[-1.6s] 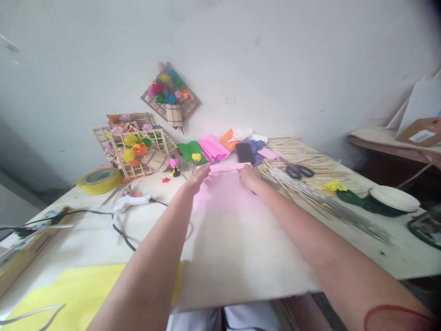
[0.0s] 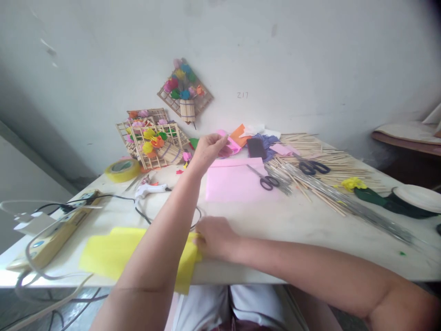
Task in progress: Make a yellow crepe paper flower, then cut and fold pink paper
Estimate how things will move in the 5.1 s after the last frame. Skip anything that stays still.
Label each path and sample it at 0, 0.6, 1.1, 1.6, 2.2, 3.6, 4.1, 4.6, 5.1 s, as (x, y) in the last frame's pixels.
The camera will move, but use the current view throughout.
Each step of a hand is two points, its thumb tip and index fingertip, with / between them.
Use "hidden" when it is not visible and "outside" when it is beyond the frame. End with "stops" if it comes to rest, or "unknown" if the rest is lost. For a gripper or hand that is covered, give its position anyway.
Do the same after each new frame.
yellow crepe paper sheet: (134, 257) (138, 263) (142, 263) (138, 266) (140, 264) stops
left hand: (231, 136)/(230, 146) (229, 168)/(229, 174) (224, 155)/(225, 159) (224, 152)/(224, 155) (218, 177)/(217, 181) (219, 194)/(217, 192) (221, 198)/(217, 199) (221, 194)/(219, 193) (225, 196)/(223, 196)
right hand: (197, 240)/(199, 239) (207, 242)/(214, 239) (228, 197)/(222, 192) (204, 255)/(197, 245) (206, 243)/(206, 236) (235, 198)/(233, 199) (232, 197)/(231, 197) (230, 197)/(232, 196) (235, 196)/(236, 195)

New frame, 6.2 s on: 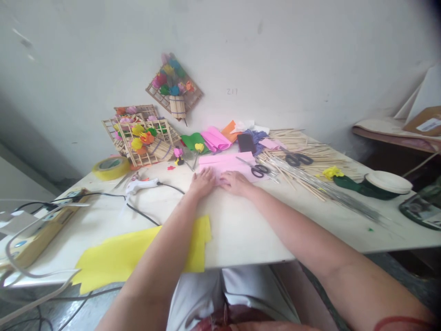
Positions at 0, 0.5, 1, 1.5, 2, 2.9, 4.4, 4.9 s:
left hand: (213, 177)/(214, 170) (214, 189)/(210, 184) (211, 189)/(209, 187) (209, 188)/(206, 190) (209, 188)/(207, 188) (206, 189)/(220, 189) (206, 190)/(220, 189) (206, 191)/(218, 187)
right hand: (220, 184)/(219, 180) (222, 185)/(221, 183) (222, 186)/(223, 187) (221, 185)/(223, 186) (223, 186)/(224, 185) (229, 182)/(226, 182) (247, 182)/(245, 165) (228, 188)/(222, 188)

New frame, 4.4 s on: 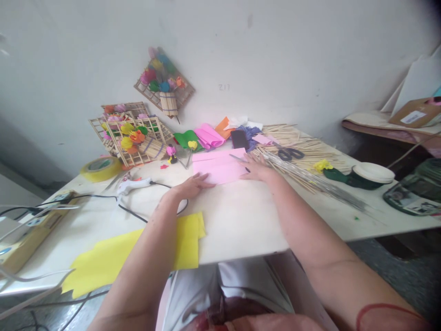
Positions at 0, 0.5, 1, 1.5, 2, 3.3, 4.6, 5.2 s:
left hand: (200, 188)/(214, 186) (200, 188)/(212, 184) (204, 184)/(205, 175) (206, 185)/(205, 173) (207, 186)/(204, 171) (206, 187)/(206, 185) (210, 186)/(208, 185) (211, 185)/(209, 183)
right hand: (240, 178)/(238, 161) (222, 185)/(215, 185) (219, 190)/(213, 186) (216, 191)/(210, 186) (215, 193)/(209, 187) (222, 182)/(214, 178) (223, 181)/(222, 181) (224, 179)/(221, 180)

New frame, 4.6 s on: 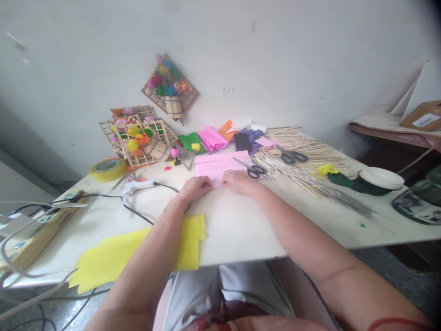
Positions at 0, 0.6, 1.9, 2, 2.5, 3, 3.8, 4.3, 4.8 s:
left hand: (213, 188)/(210, 187) (213, 187)/(211, 185) (207, 184)/(204, 186) (207, 184)/(204, 186) (204, 186)/(205, 186) (204, 181)/(204, 181) stops

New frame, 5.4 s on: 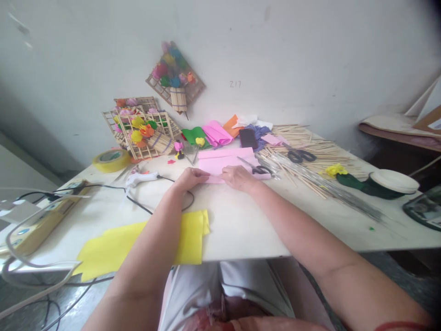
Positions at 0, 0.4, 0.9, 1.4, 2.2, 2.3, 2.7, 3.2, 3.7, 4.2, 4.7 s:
right hand: (224, 178)/(222, 180) (223, 180)/(222, 182) (222, 182)/(222, 183) (221, 182)/(222, 183) (235, 177)/(234, 179) (235, 177)/(234, 179) (238, 178)/(236, 180) (238, 179)/(236, 181) (238, 178)/(234, 180) (242, 179)/(228, 180) (243, 179)/(230, 181)

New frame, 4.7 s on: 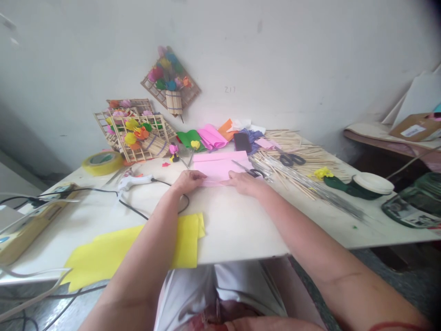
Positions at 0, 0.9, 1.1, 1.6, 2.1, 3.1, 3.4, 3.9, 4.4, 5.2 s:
left hand: (203, 181)/(206, 178) (210, 179)/(208, 180) (209, 178)/(207, 180) (213, 179)/(210, 179) (215, 178)/(213, 180) (200, 177)/(200, 178) (196, 179)/(200, 177) (211, 176)/(210, 174) stops
right hand: (237, 182)/(225, 184) (226, 178)/(222, 177) (221, 179)/(221, 179) (220, 179)/(223, 182) (219, 179)/(219, 180) (223, 176)/(225, 179) (223, 177)/(224, 179) (220, 178)/(222, 180) (216, 177)/(214, 178) (226, 177)/(226, 179)

